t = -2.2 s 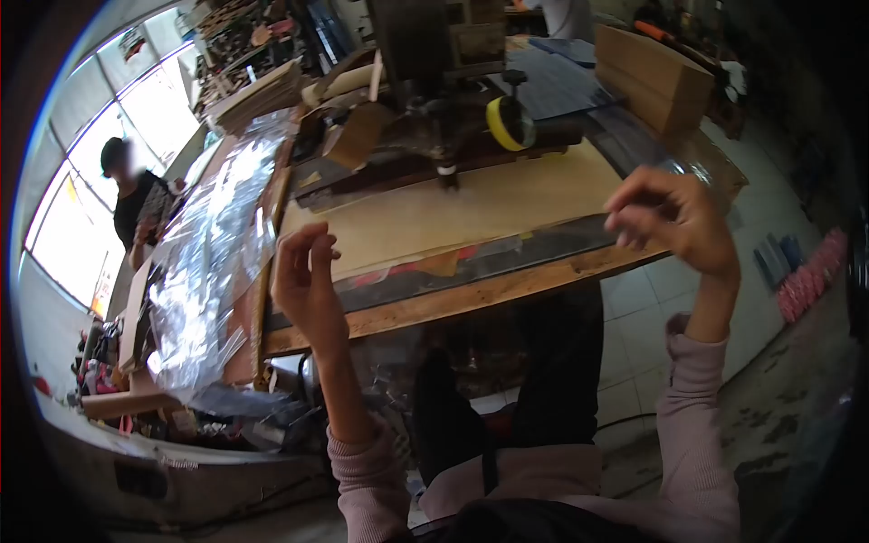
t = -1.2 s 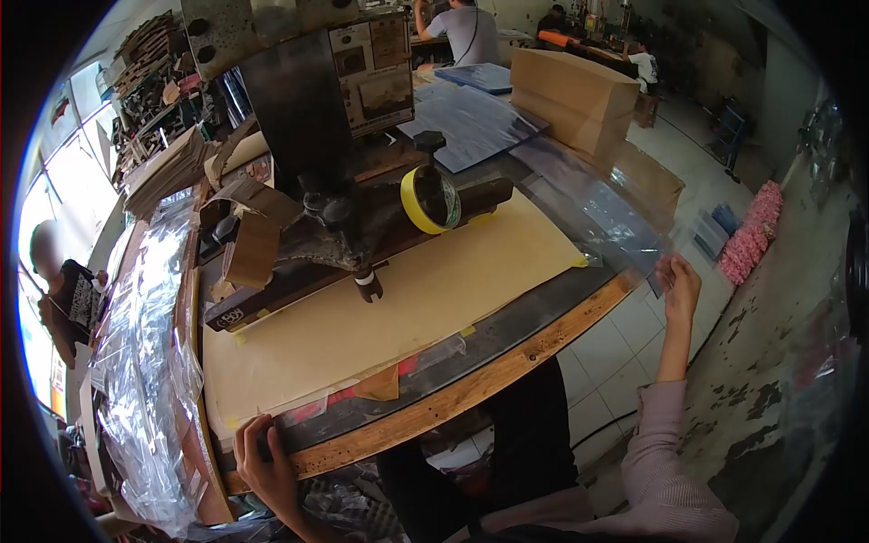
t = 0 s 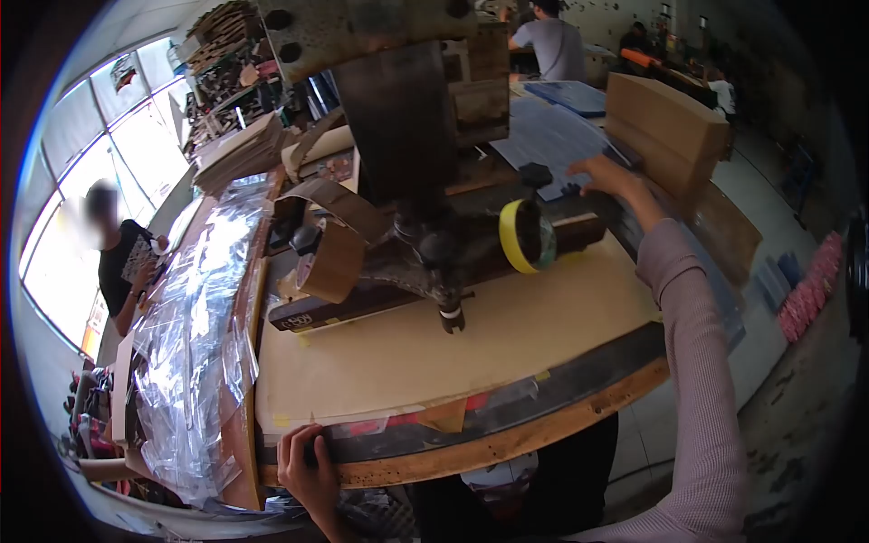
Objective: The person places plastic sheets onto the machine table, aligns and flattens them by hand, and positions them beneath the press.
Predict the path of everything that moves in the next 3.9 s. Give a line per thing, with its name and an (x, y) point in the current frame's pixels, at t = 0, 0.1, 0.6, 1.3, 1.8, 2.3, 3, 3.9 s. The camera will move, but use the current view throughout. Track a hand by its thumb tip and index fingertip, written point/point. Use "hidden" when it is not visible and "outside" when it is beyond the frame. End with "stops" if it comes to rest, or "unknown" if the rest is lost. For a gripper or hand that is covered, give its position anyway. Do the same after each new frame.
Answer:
right hand: (583, 193)/(567, 172) (582, 193)/(563, 174) (580, 190)/(566, 176) (573, 195)/(570, 178) (603, 159)/(615, 148) (624, 162)/(640, 158) (625, 163)/(633, 158) (618, 156)/(621, 157)

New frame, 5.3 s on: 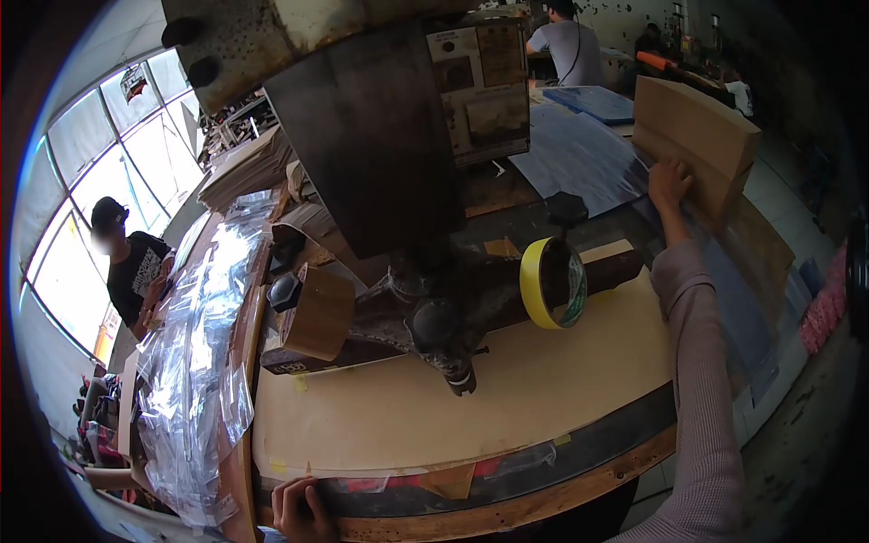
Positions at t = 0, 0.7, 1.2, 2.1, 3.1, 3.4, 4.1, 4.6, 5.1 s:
clear plastic sheet: (574, 159) (574, 159) (574, 159) (582, 158) (752, 173) outside (463, 522) (473, 492) (461, 486)
left hand: (308, 485)/(308, 481) (309, 484)/(307, 480) (308, 484)/(305, 481) (306, 484)/(305, 480) (311, 490)/(308, 487) (321, 516)/(319, 511) outside/(363, 515) (349, 521)/(346, 500) (328, 501)/(324, 485)

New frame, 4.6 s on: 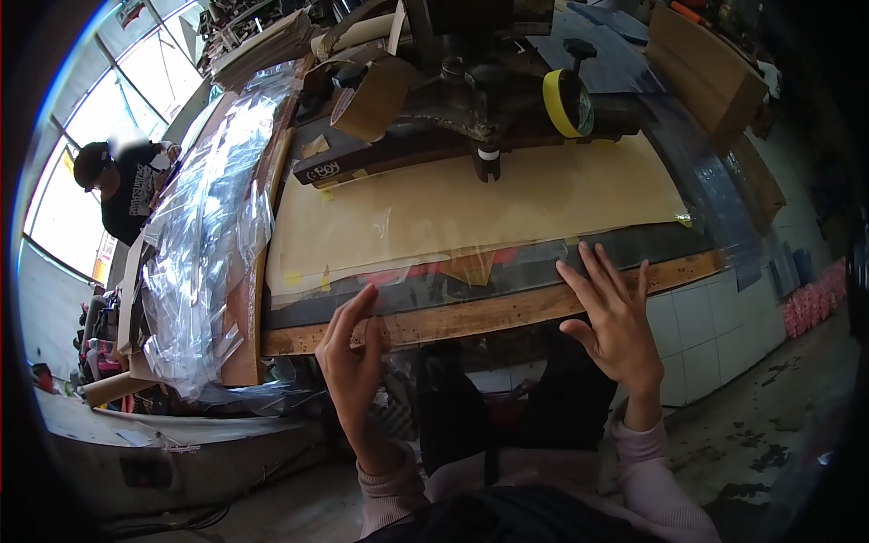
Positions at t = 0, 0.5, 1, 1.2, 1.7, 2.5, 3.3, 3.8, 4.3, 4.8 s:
clear plastic sheet: (489, 299) (477, 294) (483, 299) (480, 292) (480, 287) stops
left hand: (367, 317)/(368, 288) (347, 296)/(345, 278) (389, 314)/(377, 277) (391, 317)/(378, 274) (392, 303)/(371, 268) (383, 282)/(377, 250) (398, 291)/(379, 248) (333, 349)/(334, 337) (391, 368)/(385, 354) (382, 367)/(375, 358)
right hand: (553, 333)/(564, 264) (543, 312)/(557, 251) (547, 310)/(557, 251) (547, 309)/(559, 252) (541, 303)/(553, 246) (533, 273)/(545, 222) stops

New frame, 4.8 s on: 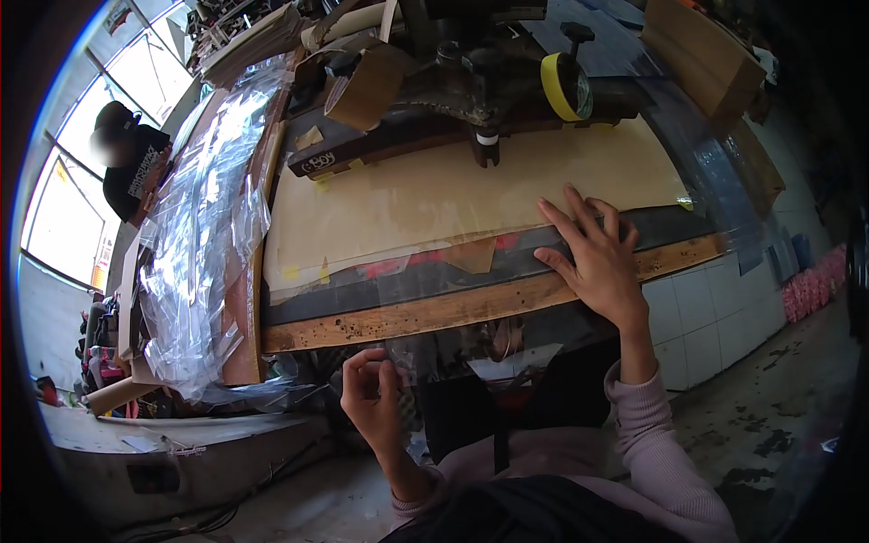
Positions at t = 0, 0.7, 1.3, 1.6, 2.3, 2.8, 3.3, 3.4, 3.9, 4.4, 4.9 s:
left hand: (385, 359)/(378, 350) (387, 364)/(376, 357) (383, 364)/(372, 356) (384, 366)/(373, 357) (381, 360)/(376, 352) (379, 333)/(376, 324) (485, 297)/(471, 273) (482, 301)/(472, 277) stops
right hand: (534, 257)/(547, 204) (535, 259)/(547, 207) (531, 259)/(544, 207) (532, 261)/(544, 208) (532, 259)/(544, 205) (541, 272)/(564, 218) (528, 298)/(539, 257) (536, 294)/(539, 258) stops

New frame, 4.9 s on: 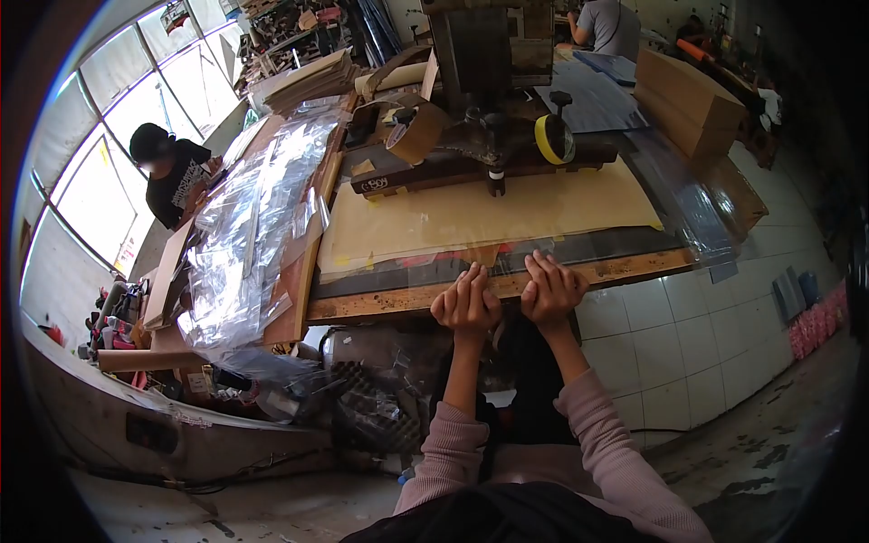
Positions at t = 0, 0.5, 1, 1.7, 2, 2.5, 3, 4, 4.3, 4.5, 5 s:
clear plastic sheet: (494, 258) (495, 258) (495, 258) (495, 258) (495, 258) (495, 259) (492, 257) (473, 263) (470, 266) (477, 277) (490, 254)

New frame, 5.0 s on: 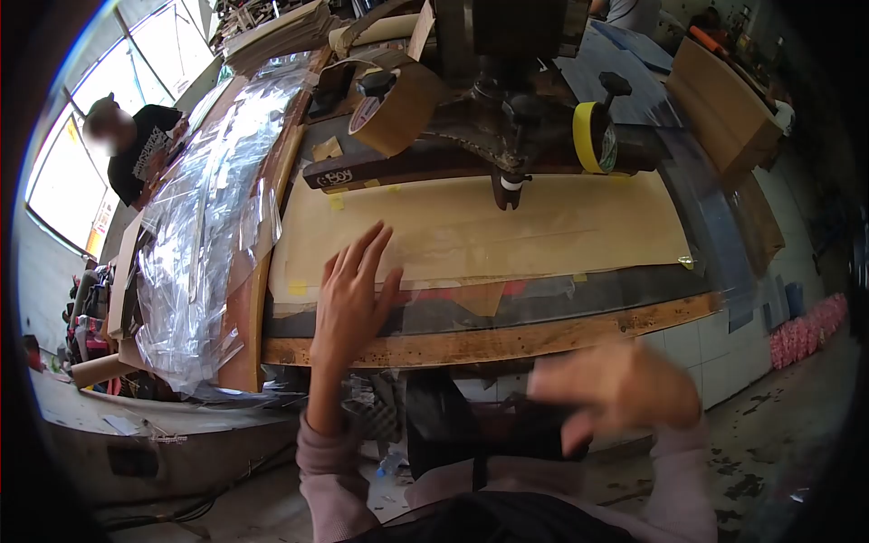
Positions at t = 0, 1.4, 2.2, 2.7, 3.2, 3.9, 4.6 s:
clear plastic sheet: (496, 319) (498, 309) (515, 308) (527, 310) (515, 315) (507, 300) (506, 289)
left hand: (397, 271)/(386, 231) (418, 325)/(404, 268) (432, 331)/(435, 269) (470, 335)/(474, 271) (470, 333)/(475, 270) (465, 249)/(459, 204) (461, 248)/(439, 203)
right hand: (563, 443)/(541, 387) (619, 261)/(602, 240) (555, 296)/(562, 249) (555, 300)/(586, 246) (536, 302)/(565, 241) (554, 230)/(574, 201) (571, 217)/(578, 193)

